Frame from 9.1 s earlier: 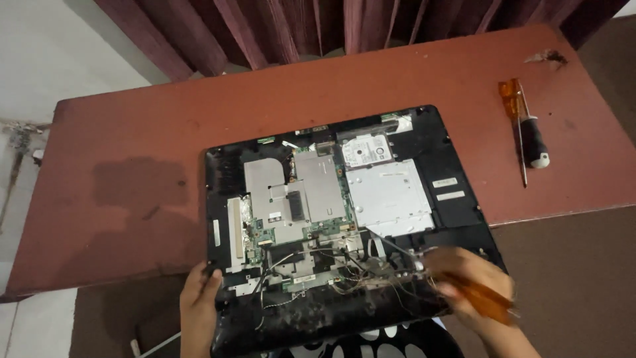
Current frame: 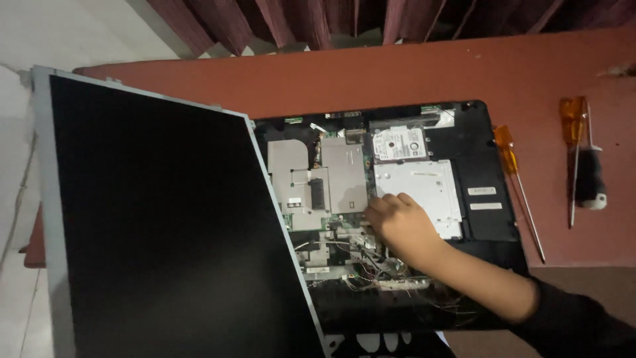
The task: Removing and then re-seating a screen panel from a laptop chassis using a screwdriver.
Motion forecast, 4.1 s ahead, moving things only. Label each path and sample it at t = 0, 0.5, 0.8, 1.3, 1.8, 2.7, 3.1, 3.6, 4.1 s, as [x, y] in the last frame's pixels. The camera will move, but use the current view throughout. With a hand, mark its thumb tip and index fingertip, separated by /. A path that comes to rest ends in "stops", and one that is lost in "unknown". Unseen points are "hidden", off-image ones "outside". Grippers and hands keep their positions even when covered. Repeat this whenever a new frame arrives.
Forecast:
screen panel with metal frame: hidden hidden [233, 213] [366, 197] [355, 185] [353, 172] [318, 179] [379, 158] [388, 161]
right hand: [371, 219]/[371, 217] [354, 267]/[342, 239] [272, 353]/[262, 343] [440, 285]/[453, 282] [466, 275]/[480, 283] [597, 98]/[601, 72] [506, 148]/[501, 132] [541, 179]/[532, 174] [542, 191]/[537, 166]

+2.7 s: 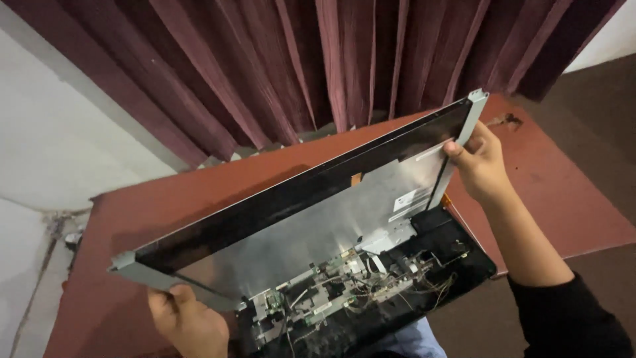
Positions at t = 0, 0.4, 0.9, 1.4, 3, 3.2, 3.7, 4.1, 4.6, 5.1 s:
screen panel with metal frame: [313, 221] [292, 237] [339, 214] [343, 213] [339, 139] [326, 143] [270, 156] [335, 221] [335, 218] [327, 222]
left hand: [176, 289]/[170, 269] [162, 328]/[151, 302] [189, 286]/[186, 271] [197, 265]/[198, 250] [264, 217]/[248, 194] [257, 219]/[253, 210] [218, 259]/[209, 218] [314, 260]/[325, 257] [201, 292]/[179, 285] [185, 259]/[174, 249]
right hand: [447, 145]/[447, 131] [423, 187]/[417, 178] [464, 206]/[457, 204] [461, 213]/[453, 197] [544, 98]/[523, 90] [457, 162]/[469, 127] [414, 133]/[427, 113] [338, 200]/[353, 179] [337, 202]/[346, 174] [494, 179]/[492, 158]

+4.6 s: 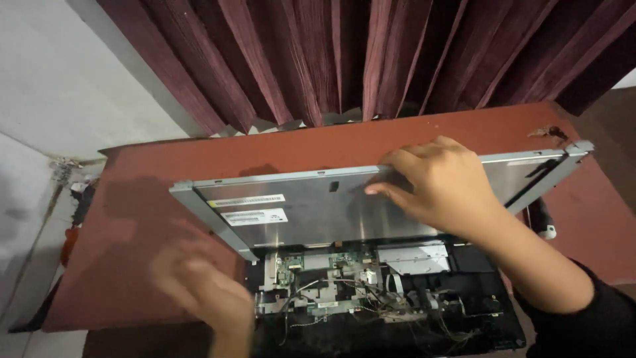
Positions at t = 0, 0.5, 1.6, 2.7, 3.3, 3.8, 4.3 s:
screen panel with metal frame: [368, 207] [355, 209] [358, 221] [352, 234] [355, 225] [355, 227] [359, 229]
left hand: [213, 260]/[191, 250] [201, 223]/[188, 210] [180, 236]/[174, 218] [191, 255]/[168, 231] [184, 247]/[162, 225] [181, 244]/[156, 221] [177, 245]/[150, 228]
right hand: [374, 189]/[389, 160] [547, 193]/[548, 168] [493, 291]/[491, 286] [423, 316]/[433, 317] [468, 350]/[474, 308] [438, 315]/[456, 321] [445, 311]/[458, 306]

